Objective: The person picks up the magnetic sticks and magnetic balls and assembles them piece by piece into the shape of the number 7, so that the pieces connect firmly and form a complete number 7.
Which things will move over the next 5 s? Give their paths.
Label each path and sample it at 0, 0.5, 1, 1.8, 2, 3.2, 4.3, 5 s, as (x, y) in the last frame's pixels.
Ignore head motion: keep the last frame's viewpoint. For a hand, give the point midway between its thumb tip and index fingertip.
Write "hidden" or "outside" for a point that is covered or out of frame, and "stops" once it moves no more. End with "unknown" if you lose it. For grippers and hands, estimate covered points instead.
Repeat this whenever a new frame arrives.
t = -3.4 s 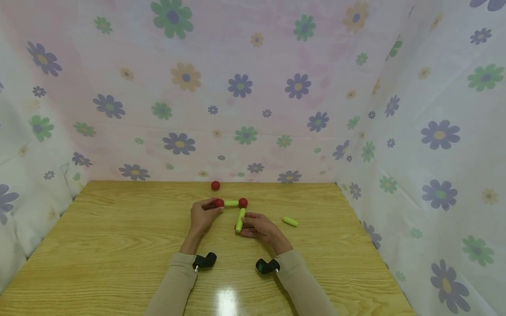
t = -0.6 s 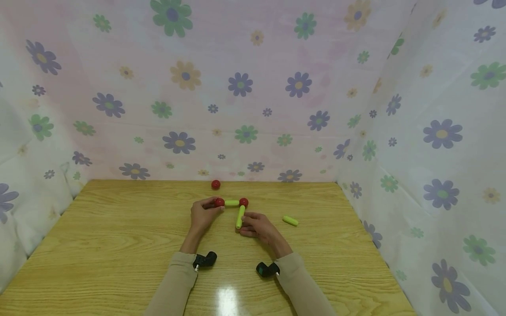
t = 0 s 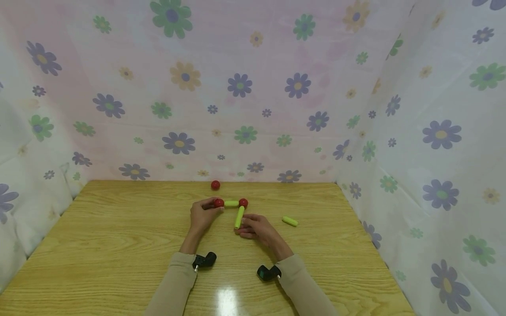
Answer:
right hand: (247, 218) (247, 220) (248, 221) (249, 226) (251, 226) (272, 217) (297, 212) (296, 220)

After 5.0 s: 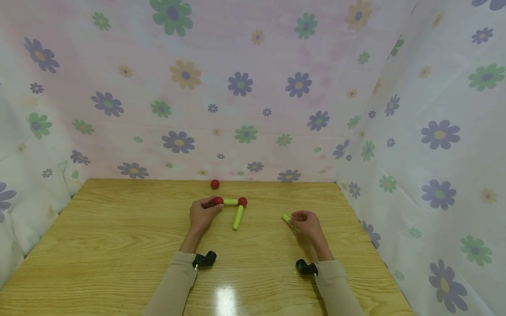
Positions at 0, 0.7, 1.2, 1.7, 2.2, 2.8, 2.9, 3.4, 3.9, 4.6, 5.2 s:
short lime-green magnetic stick: (289, 220) (282, 224) (275, 230) (271, 233) (267, 236) (264, 238) (263, 238) (261, 237) (250, 242) (239, 243) (236, 239)
right hand: (296, 220) (288, 229) (280, 234) (276, 237) (273, 238) (270, 239) (268, 239) (266, 237) (255, 242) (243, 243) (240, 241)

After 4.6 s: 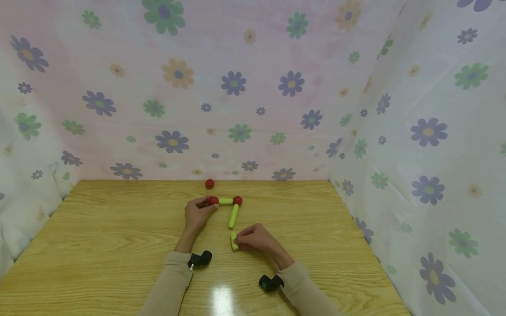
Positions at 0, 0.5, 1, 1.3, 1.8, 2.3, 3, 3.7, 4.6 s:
right hand: (239, 242) (235, 239) (235, 238) (235, 237) (235, 237) (236, 236) (235, 235) (233, 234) (235, 230)

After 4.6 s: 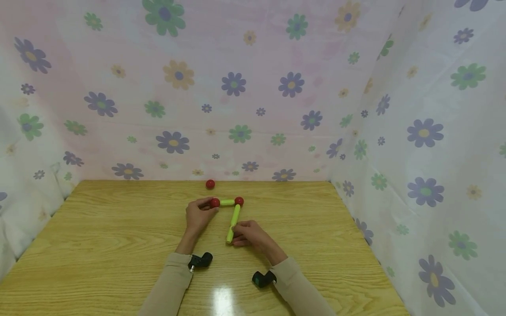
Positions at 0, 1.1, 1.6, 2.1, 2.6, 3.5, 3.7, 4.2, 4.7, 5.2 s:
red magnetic ball: (210, 184) (210, 184) (210, 184) (211, 185) (207, 186) (201, 193) (198, 195) (196, 200) (194, 216) (201, 228)
left hand: (220, 203) (204, 188) (209, 182) (216, 184) (213, 185) (206, 191) (204, 194) (200, 199) (199, 214) (205, 227)

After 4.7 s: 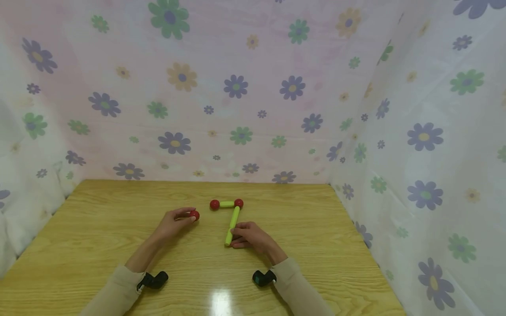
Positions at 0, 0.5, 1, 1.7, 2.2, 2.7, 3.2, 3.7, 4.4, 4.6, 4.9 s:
red magnetic ball: (195, 216) (202, 229) (213, 246) (220, 253) (225, 251) stops
left hand: (199, 214) (206, 228) (219, 246) (226, 253) stops

